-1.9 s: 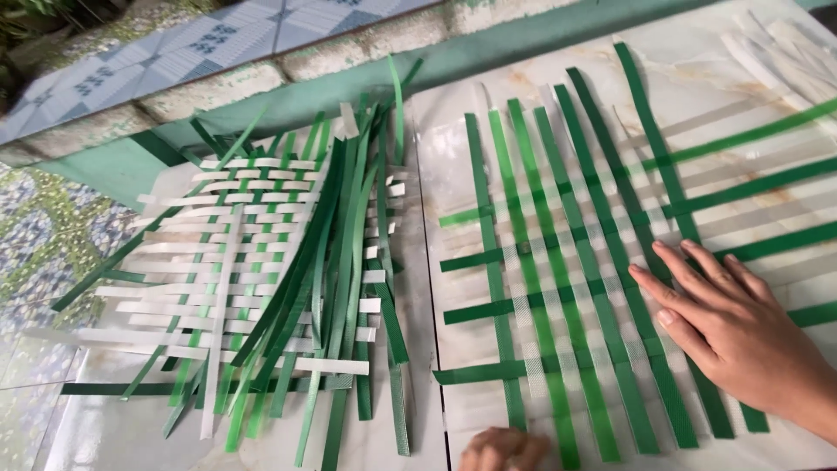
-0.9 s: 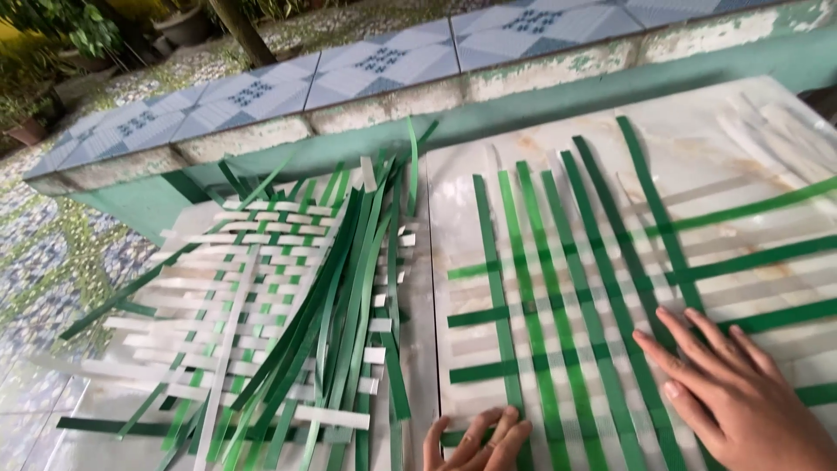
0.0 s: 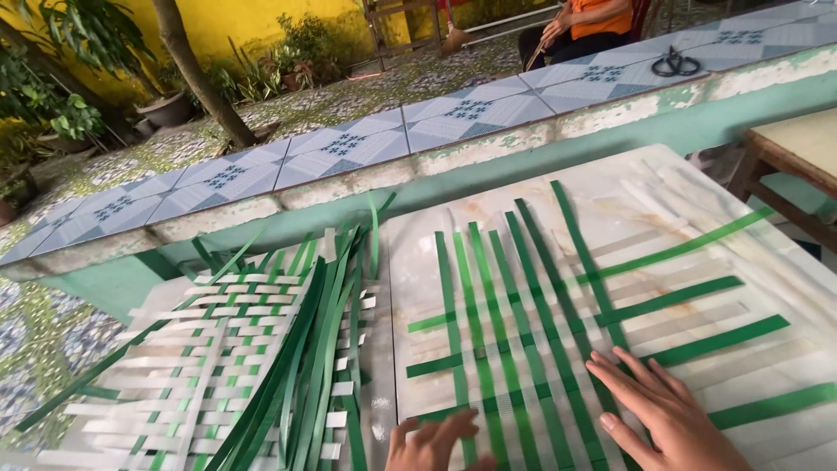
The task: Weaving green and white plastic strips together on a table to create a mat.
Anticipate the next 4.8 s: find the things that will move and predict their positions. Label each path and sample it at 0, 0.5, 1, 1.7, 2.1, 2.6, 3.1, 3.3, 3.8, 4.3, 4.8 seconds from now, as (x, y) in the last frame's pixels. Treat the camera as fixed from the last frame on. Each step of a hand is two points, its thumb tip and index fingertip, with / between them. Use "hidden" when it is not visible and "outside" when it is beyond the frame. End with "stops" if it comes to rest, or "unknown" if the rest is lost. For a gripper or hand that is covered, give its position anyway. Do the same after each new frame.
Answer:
left hand: (504, 455)/(482, 407) (508, 335)/(467, 288) (502, 325)/(461, 285) (502, 316)/(458, 281) (502, 319)/(459, 282) (503, 321)/(460, 284) (502, 321)/(461, 285) (503, 320)/(461, 285) (425, 349)/(428, 326) outside outside
right hand: (596, 416)/(580, 358) (569, 315)/(568, 276) (523, 315)/(539, 253) (526, 311)/(539, 256) (595, 251)/(578, 252) (583, 276)/(588, 310) (584, 273)/(583, 306) (584, 274)/(585, 305) (649, 364)/(636, 352) (461, 455)/(450, 391) (463, 452)/(456, 394)

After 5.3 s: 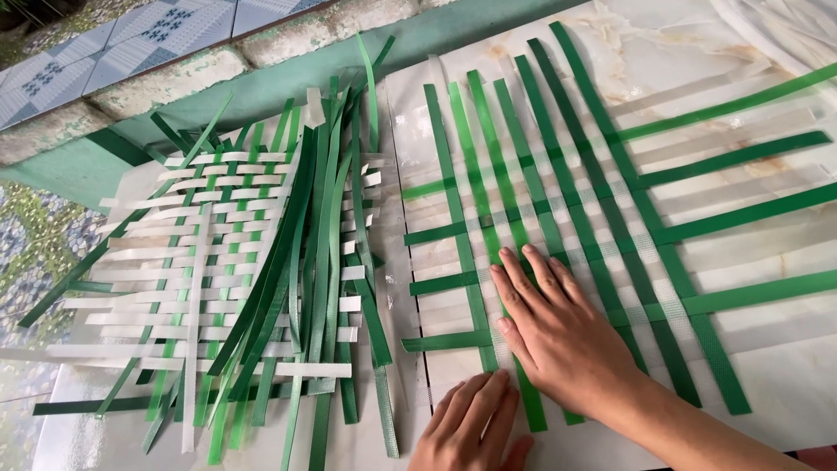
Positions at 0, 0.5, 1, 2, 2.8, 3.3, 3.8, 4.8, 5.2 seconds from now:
translucent white plastic strip: (674, 351) (668, 351) (659, 347) (645, 341) (701, 351) (701, 351) (701, 351) (701, 351) (688, 336)
left hand: (535, 436)/(514, 388) (513, 398)/(516, 391) (508, 403)/(514, 385) (493, 387)/(499, 372) (507, 366)/(482, 323) (464, 300)/(453, 247) (494, 322)/(487, 284) (575, 445)/(554, 383) (553, 406)/(552, 382)
right hand: (497, 327)/(491, 266) (502, 320)/(489, 264) (500, 318)/(488, 262) (489, 328)/(488, 261) (489, 330)/(489, 263) (490, 331)/(487, 272) (566, 266)/(542, 249) (545, 355)/(528, 290) (546, 354)/(528, 289)

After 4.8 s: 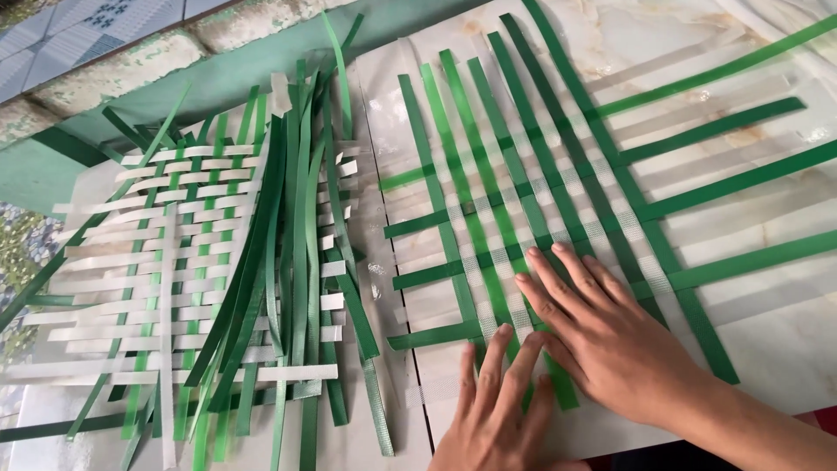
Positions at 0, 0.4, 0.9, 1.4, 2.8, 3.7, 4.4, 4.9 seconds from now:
translucent white plastic strip: (687, 326) (681, 320) (691, 323) (607, 322) stops
left hand: (571, 436)/(546, 372) (546, 396)/(543, 372) (547, 405)/(543, 374) (587, 428)/(525, 355) (485, 365)/(486, 322) (522, 336)/(510, 332) (519, 333)/(512, 288) (516, 315)/(506, 307)
right hand: (536, 344)/(516, 279) (536, 344)/(516, 278) (538, 340)/(517, 274) (544, 336)/(522, 274) (719, 337)/(709, 257) (633, 346)/(605, 296) (632, 311)/(604, 241) (605, 307)/(588, 258)

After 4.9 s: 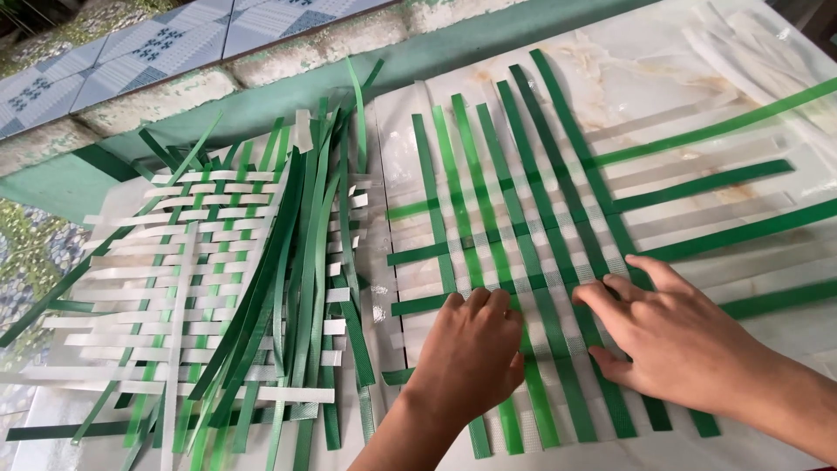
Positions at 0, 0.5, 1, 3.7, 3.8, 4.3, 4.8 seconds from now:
left hand: (508, 352)/(499, 343) (523, 357)/(503, 342) (524, 354)/(506, 342) (516, 379)/(518, 312) (511, 353)/(516, 307) (523, 215)/(478, 178) (473, 200)/(474, 186)

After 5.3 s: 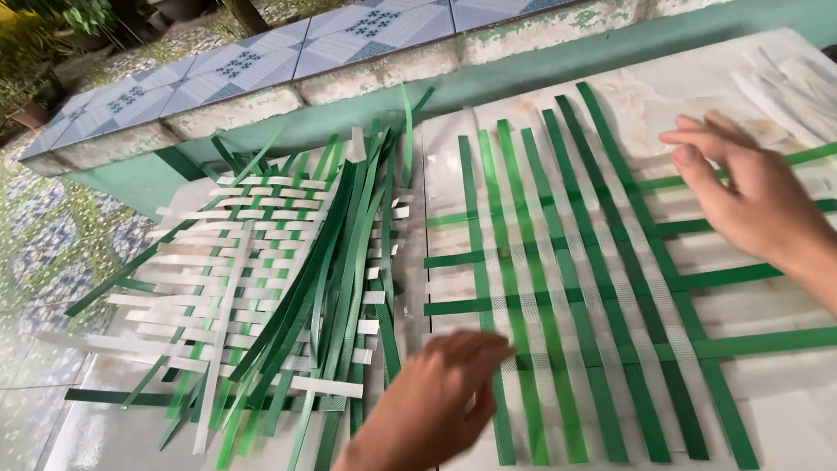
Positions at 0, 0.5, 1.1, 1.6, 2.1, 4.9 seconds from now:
translucent white plastic strip: (667, 387) (702, 389) (692, 386) (682, 380) (696, 367) hidden
left hand: (481, 374)/(522, 350) (509, 410)/(521, 382) (520, 398)/(522, 380) (543, 418)/(535, 384) (540, 397)/(551, 377) (614, 354)/(562, 291)
right hand: (670, 169)/(657, 157) (587, 434)/(554, 349) (583, 421)/(555, 356) outside/(789, 362) (785, 404)/(757, 331) (651, 368)/(660, 295)

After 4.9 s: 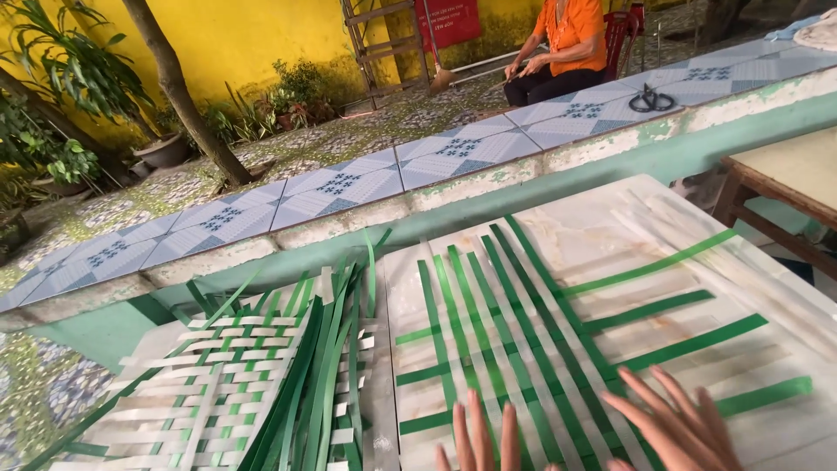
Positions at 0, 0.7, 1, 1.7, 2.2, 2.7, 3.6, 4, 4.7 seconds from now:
left hand: (559, 453)/(507, 397) (542, 434)/(498, 388) (542, 433)/(504, 386) (542, 440)/(503, 393) (538, 444)/(496, 398) (536, 453)/(504, 415) (533, 447)/(507, 411) (536, 444)/(508, 411) (524, 438)/(506, 414)
right hand: (605, 465)/(594, 391) (595, 423)/(590, 370) (595, 429)/(599, 366) (597, 426)/(613, 356) unknown

